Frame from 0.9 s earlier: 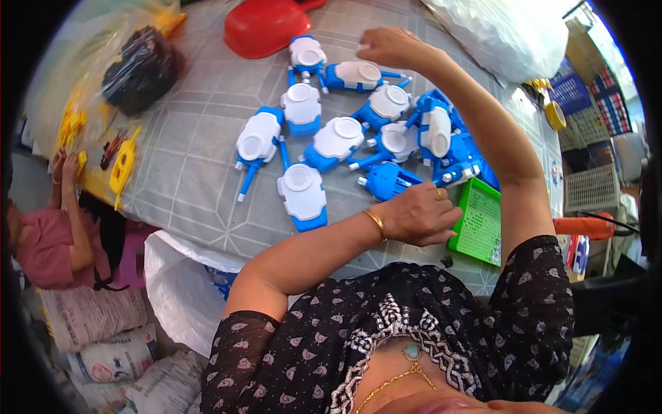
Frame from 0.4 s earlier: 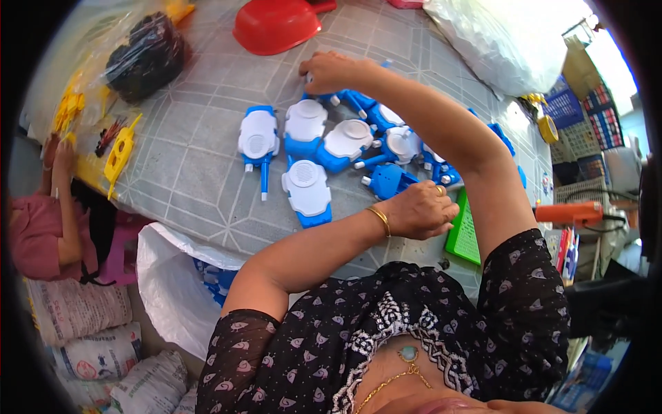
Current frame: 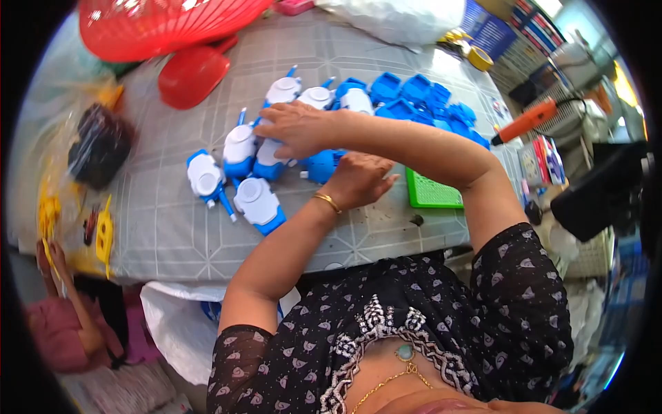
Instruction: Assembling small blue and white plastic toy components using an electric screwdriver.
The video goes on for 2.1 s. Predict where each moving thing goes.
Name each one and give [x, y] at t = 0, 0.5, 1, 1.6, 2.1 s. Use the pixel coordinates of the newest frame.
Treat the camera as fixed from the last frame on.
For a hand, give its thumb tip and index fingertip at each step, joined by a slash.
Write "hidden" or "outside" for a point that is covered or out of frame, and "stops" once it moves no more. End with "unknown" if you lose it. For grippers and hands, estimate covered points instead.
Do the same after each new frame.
blue and white toy walkie-talkie: [255, 118] [287, 120] stops
left hand: [391, 181]/[391, 160] [382, 176]/[382, 162] [379, 175]/[381, 162] stops
right hand: [280, 155]/[258, 136] [399, 235]/[389, 229] [443, 224]/[440, 217] [433, 228]/[436, 221] [434, 228]/[436, 222]

